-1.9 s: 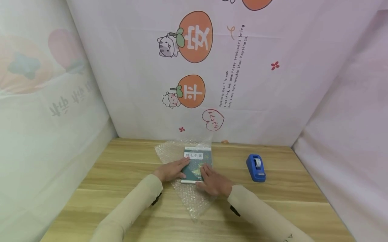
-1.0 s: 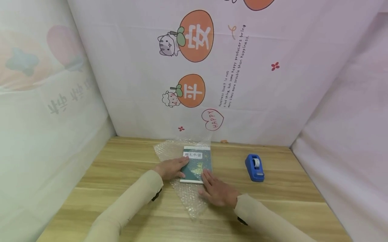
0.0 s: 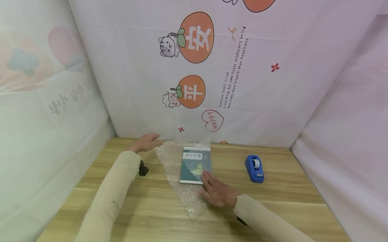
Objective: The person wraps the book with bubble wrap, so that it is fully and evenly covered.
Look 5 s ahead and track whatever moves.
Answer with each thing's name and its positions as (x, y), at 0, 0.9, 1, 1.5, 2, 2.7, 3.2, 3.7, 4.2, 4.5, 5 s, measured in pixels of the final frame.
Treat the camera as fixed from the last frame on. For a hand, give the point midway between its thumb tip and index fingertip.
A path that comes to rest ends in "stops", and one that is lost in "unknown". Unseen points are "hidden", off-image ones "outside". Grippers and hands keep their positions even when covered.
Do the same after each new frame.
clear bubble wrap sheet: (188, 174) (188, 174) (188, 174) (189, 174) (190, 173) (193, 174) stops
left hand: (165, 139) (158, 148) (160, 149) (168, 153) (174, 155) (181, 151) (186, 153) (191, 155) (195, 158) (197, 160) (194, 164)

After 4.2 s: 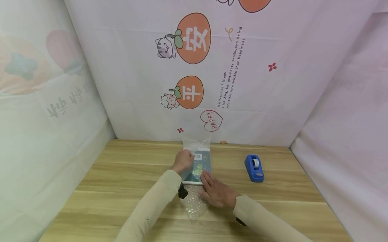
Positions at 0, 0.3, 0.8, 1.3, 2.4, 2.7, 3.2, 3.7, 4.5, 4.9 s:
left hand: (195, 158) (197, 161) (193, 164) (194, 163) (198, 166) (198, 166) (198, 166) (198, 166) (198, 170) (199, 182)

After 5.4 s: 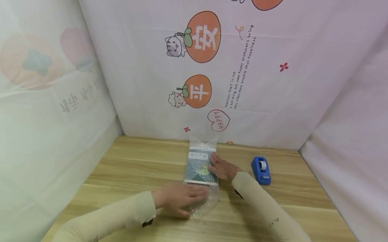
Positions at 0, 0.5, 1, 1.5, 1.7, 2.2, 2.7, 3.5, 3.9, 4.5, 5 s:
clear bubble wrap sheet: (202, 174) (202, 174) (202, 173) (202, 170) (202, 168) (202, 165) stops

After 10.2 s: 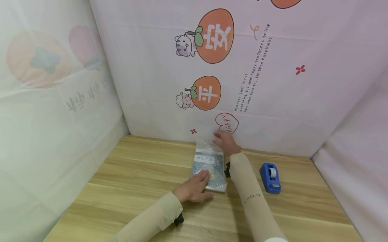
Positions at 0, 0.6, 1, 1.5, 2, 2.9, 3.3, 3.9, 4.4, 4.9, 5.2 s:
right hand: (217, 138) (211, 139) (211, 143) (212, 153) (212, 158) (212, 158) (213, 161) (212, 168) (212, 170) (212, 172) (212, 174)

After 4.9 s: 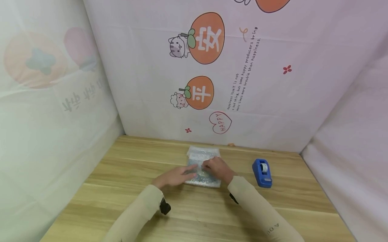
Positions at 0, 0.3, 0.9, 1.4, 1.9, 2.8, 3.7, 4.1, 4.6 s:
right hand: (207, 169) (206, 171) (204, 178) (206, 177) (208, 177) (210, 179) (235, 181) (254, 182) (270, 179)

